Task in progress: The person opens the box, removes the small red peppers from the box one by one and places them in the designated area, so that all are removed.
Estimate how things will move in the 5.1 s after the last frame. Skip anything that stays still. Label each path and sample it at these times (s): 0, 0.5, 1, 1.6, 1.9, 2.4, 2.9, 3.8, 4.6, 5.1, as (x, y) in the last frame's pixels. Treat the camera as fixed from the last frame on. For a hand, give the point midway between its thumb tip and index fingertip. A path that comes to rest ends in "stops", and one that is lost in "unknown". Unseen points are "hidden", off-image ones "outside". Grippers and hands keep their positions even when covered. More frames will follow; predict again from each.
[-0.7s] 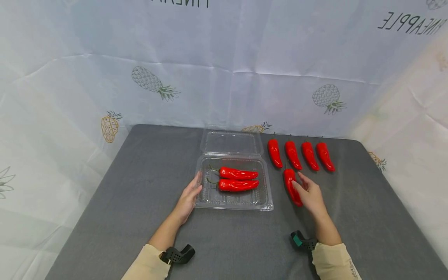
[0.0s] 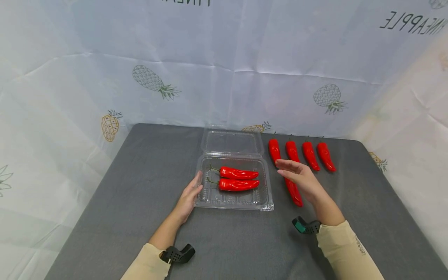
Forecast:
red chili pepper: (238, 185) (238, 185) (238, 185) (238, 185) (238, 186) (237, 190) (237, 191) (244, 180) (267, 169) (280, 171)
right hand: (279, 166) (259, 159) (240, 164) (229, 178) (230, 181) (232, 191) (231, 193) (235, 175) (262, 162) (278, 163)

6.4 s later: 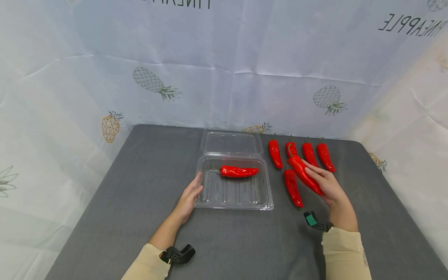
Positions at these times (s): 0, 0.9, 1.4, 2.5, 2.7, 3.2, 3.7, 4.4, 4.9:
red chili pepper: (305, 176) (314, 186) (312, 190) stops
right hand: (307, 166) (318, 175) (317, 180) (315, 180) (315, 180) (315, 181) (319, 181) (319, 171) (311, 161)

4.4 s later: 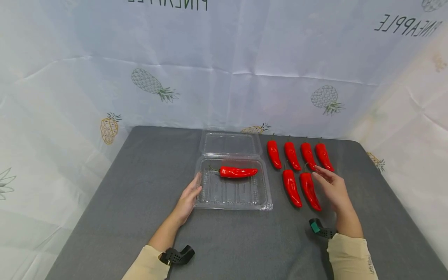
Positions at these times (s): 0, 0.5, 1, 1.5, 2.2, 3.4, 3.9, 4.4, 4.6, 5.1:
right hand: (317, 170) (309, 161) (288, 155) (265, 155) (242, 162) (233, 175) (231, 178) (229, 176) (229, 174) (235, 172)

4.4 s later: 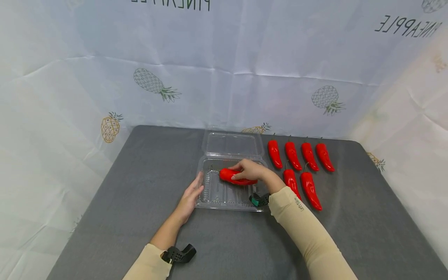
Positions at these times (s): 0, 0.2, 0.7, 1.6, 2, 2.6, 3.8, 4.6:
red chili pepper: (237, 177) (236, 175) (242, 173) (276, 170) (293, 172) (318, 177) (328, 188) (327, 189)
right hand: (230, 175) (230, 173) (236, 171) (275, 166) (295, 165) (322, 171) (335, 181) (333, 182)

